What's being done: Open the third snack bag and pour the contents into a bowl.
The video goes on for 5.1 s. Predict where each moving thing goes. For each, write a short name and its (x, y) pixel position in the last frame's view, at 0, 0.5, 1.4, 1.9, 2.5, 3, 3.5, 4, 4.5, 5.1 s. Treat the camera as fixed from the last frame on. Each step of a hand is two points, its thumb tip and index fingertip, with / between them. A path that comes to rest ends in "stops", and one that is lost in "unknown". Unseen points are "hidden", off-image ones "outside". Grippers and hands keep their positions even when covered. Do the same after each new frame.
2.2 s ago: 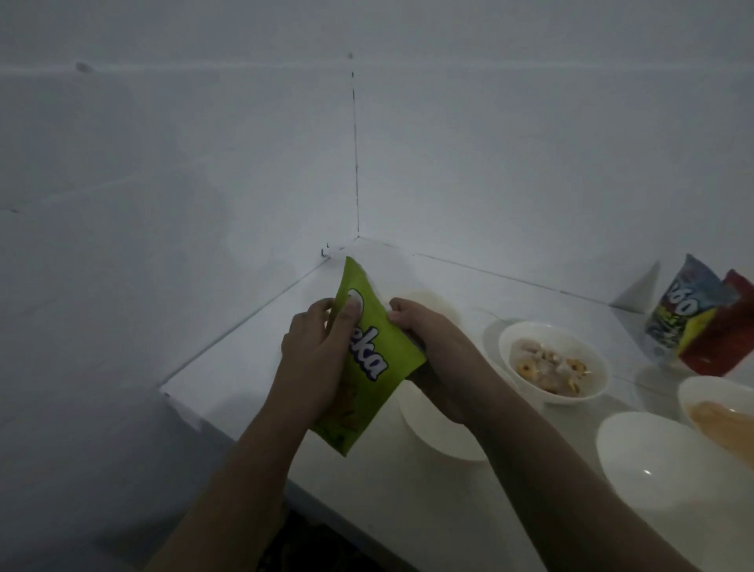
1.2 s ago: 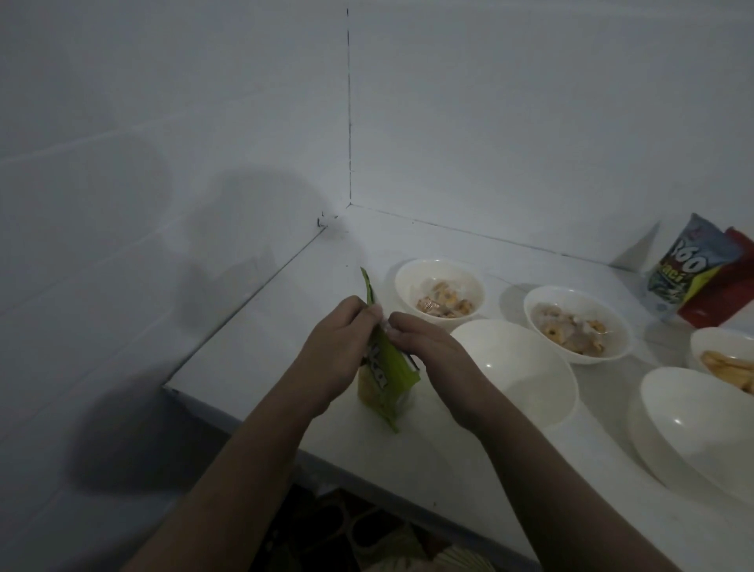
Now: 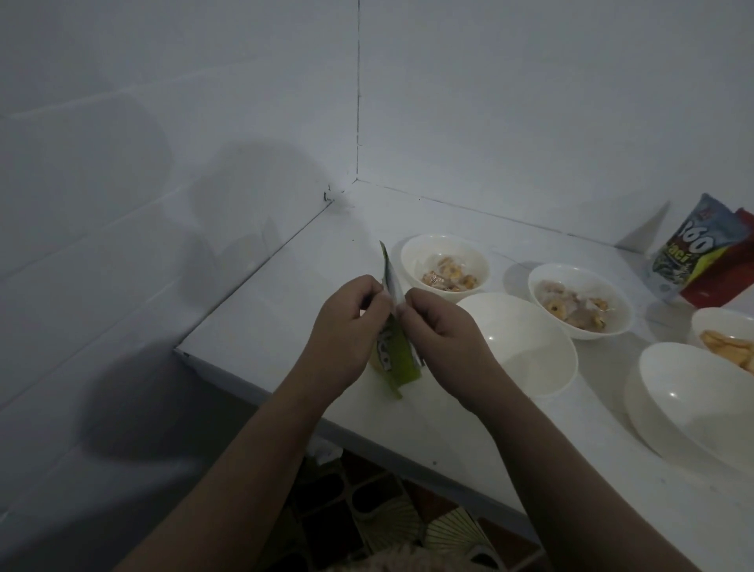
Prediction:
green Deka snack bag: (395, 340) (386, 340) (413, 279) (396, 279) (346, 266) (417, 280) (437, 277) (465, 271) (481, 272) (487, 276)
left hand: (389, 291)/(389, 314) (376, 291)/(376, 316) (350, 265)/(363, 286) (341, 297)/(360, 299) (328, 281)/(350, 277) (368, 273)/(400, 265) (378, 253)/(404, 262) (388, 215)/(408, 234) (417, 210)/(422, 239) (430, 211)/(428, 243)
right hand: (400, 305)/(413, 333) (391, 304)/(406, 326) (457, 261)/(457, 288) (445, 266)/(443, 292) (474, 261)/(469, 278) (482, 260)/(479, 277) (490, 288)/(490, 296) (543, 255)/(538, 275) (555, 282)/(549, 289) (557, 291)/(552, 297)

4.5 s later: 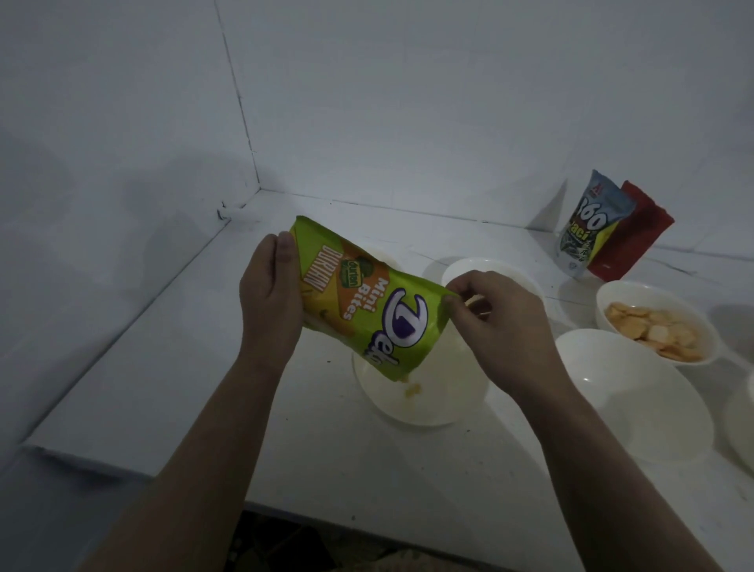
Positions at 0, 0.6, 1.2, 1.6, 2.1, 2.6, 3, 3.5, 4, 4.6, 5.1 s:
green Deka snack bag: (368, 297) (377, 299) (380, 302) (393, 326) (413, 308) (434, 306) (441, 297) (441, 297) (422, 295) (462, 272) outside
left hand: (285, 236)/(296, 269) (297, 236)/(305, 272) (304, 238)/(305, 275) (344, 253)/(336, 290) (377, 280)/(359, 263) (417, 287)/(402, 260) (413, 312)/(406, 277) (405, 304)/(406, 273) (379, 256)/(384, 242) (379, 300)/(381, 276) outside
right hand: (449, 296)/(443, 305) (455, 304)/(450, 311) (460, 307)/(455, 311) (413, 279)/(399, 281) (468, 277)/(449, 283) (472, 286)/(461, 273) (487, 277)/(487, 275) (486, 261)/(485, 260) (427, 322)/(433, 303) (518, 349)/(519, 338) outside

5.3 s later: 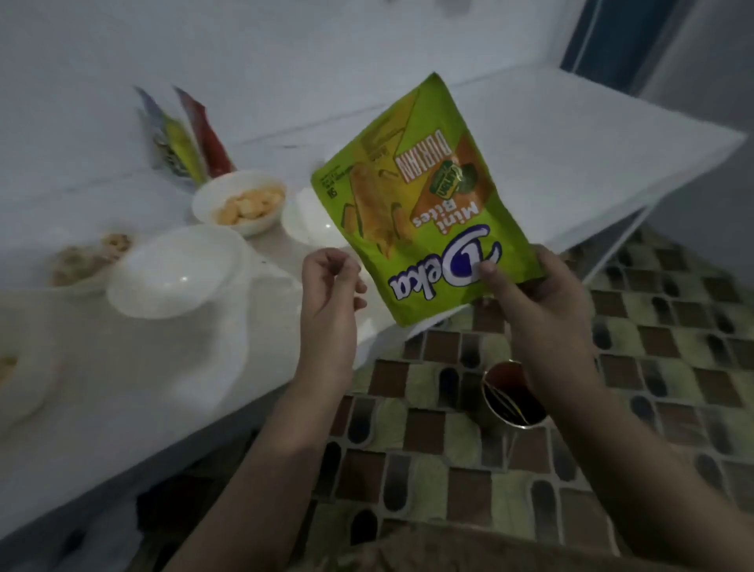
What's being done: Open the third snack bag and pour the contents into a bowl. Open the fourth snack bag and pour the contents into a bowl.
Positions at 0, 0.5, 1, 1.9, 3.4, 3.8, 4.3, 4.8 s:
green Deka snack bag: (424, 206) (588, 335) (527, 399) (519, 384) stops
blue 360 Kuaci snack bag: (170, 142) hidden hidden hidden (165, 133) (137, 114) (221, 93) (458, 118)
left hand: (349, 264)/(352, 262) (510, 342)/(516, 340) (497, 373)/(500, 373) (556, 227)/(571, 214) (147, 136)/(176, 137) (102, 102)/(146, 126) (186, 79)/(226, 81) (441, 84)/(441, 111)
right hand: (484, 262)/(487, 265) (620, 381)/(619, 379) (540, 411)/(546, 415) (624, 231)/(609, 231) (149, 99)/(144, 93) (136, 65)/(114, 55) (231, 33)/(201, 35) (492, 59)/(465, 63)

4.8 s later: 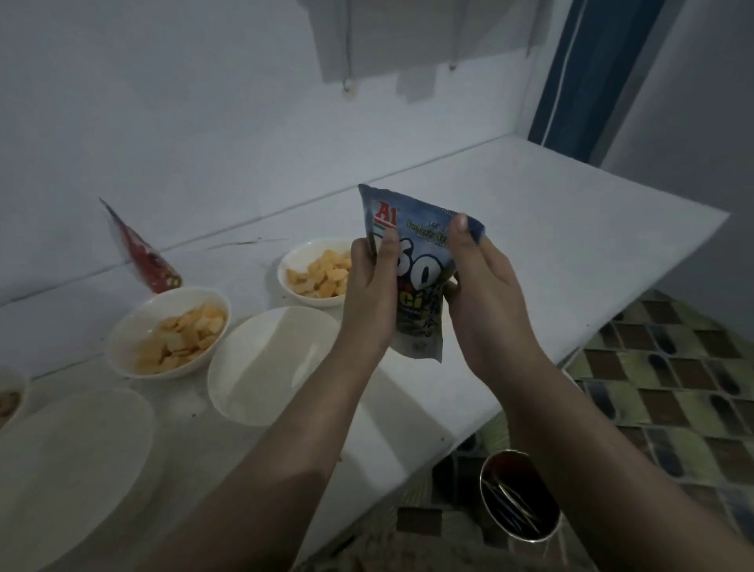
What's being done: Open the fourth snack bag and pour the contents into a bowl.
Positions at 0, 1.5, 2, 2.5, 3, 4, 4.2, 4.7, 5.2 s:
blue 360 Kuaci snack bag: (416, 269) (440, 314) (449, 304) (448, 309) (451, 314) (445, 306) (444, 306) (438, 305) (437, 306)
left hand: (393, 226)/(397, 247) (431, 262)/(438, 279) (440, 283)/(448, 299) (436, 287)/(438, 302) (442, 294)/(438, 309) (437, 288)/(431, 304) (433, 284)/(430, 304) (431, 281)/(418, 306) (426, 279)/(427, 301)
right hand: (450, 217)/(416, 223) (463, 299)/(438, 277) (462, 306)/(444, 283) (459, 298)/(458, 305) (457, 301)/(459, 313) (455, 287)/(445, 303) (444, 283)/(453, 301) (445, 284)/(458, 304) (435, 277)/(452, 300)

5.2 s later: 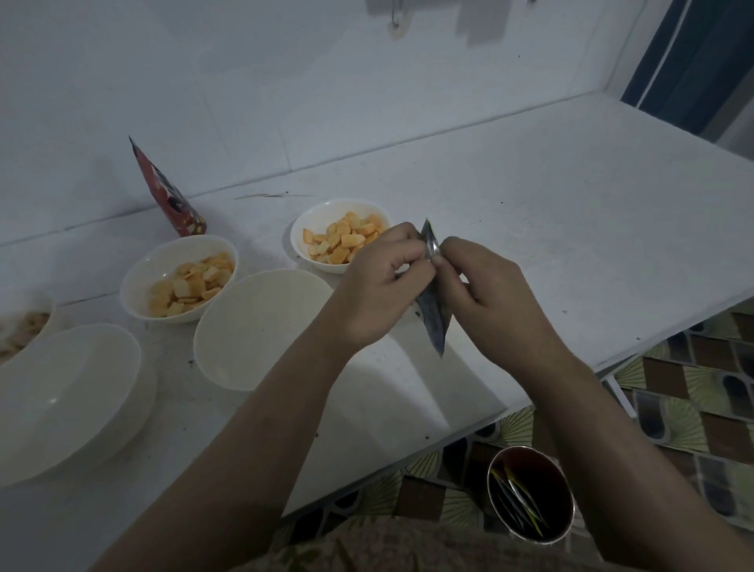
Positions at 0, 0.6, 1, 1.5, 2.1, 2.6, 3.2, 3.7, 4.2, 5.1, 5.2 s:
blue 360 Kuaci snack bag: (432, 292) (436, 288) (426, 268) (424, 263) (428, 265) (433, 278) (430, 271) (426, 271) (410, 267) (130, 232) (85, 253)
left hand: (426, 259)/(418, 286) (429, 253)/(422, 281) (419, 248)/(418, 274) (414, 244)/(415, 269) (419, 247)/(413, 275) (421, 233)/(421, 264) (418, 224)/(410, 254) (421, 262)/(391, 274) (382, 259)/(377, 257) unknown
right hand: (437, 258)/(453, 287) (436, 248)/(457, 275) (431, 256)/(439, 281) (429, 246)/(446, 264) (432, 239)/(444, 263) (425, 223)/(448, 249) (430, 221)/(452, 241) (456, 218)/(469, 235) (453, 223)/(466, 242) (157, 151)/(186, 181) (44, 167)/(81, 199)

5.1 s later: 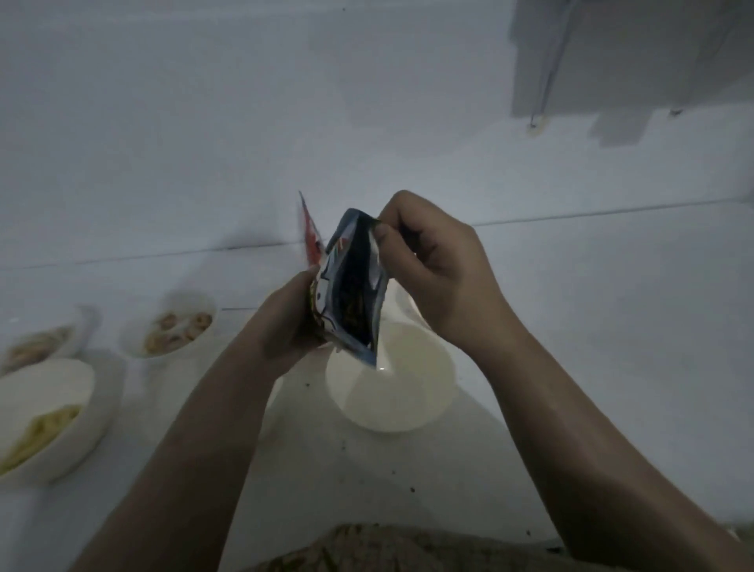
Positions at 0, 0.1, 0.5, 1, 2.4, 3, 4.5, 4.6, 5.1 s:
blue 360 Kuaci snack bag: (350, 287) (288, 287) (126, 319) (93, 338) (135, 343) (148, 340) (144, 343) (144, 343) (138, 338)
right hand: (385, 233)/(399, 257) (311, 233)/(327, 258) (160, 300)/(181, 315) (139, 310)/(131, 300) (208, 336)/(206, 341) (214, 334)/(211, 341) (218, 342)/(213, 352) (217, 340)/(214, 349) (215, 333)/(210, 342)

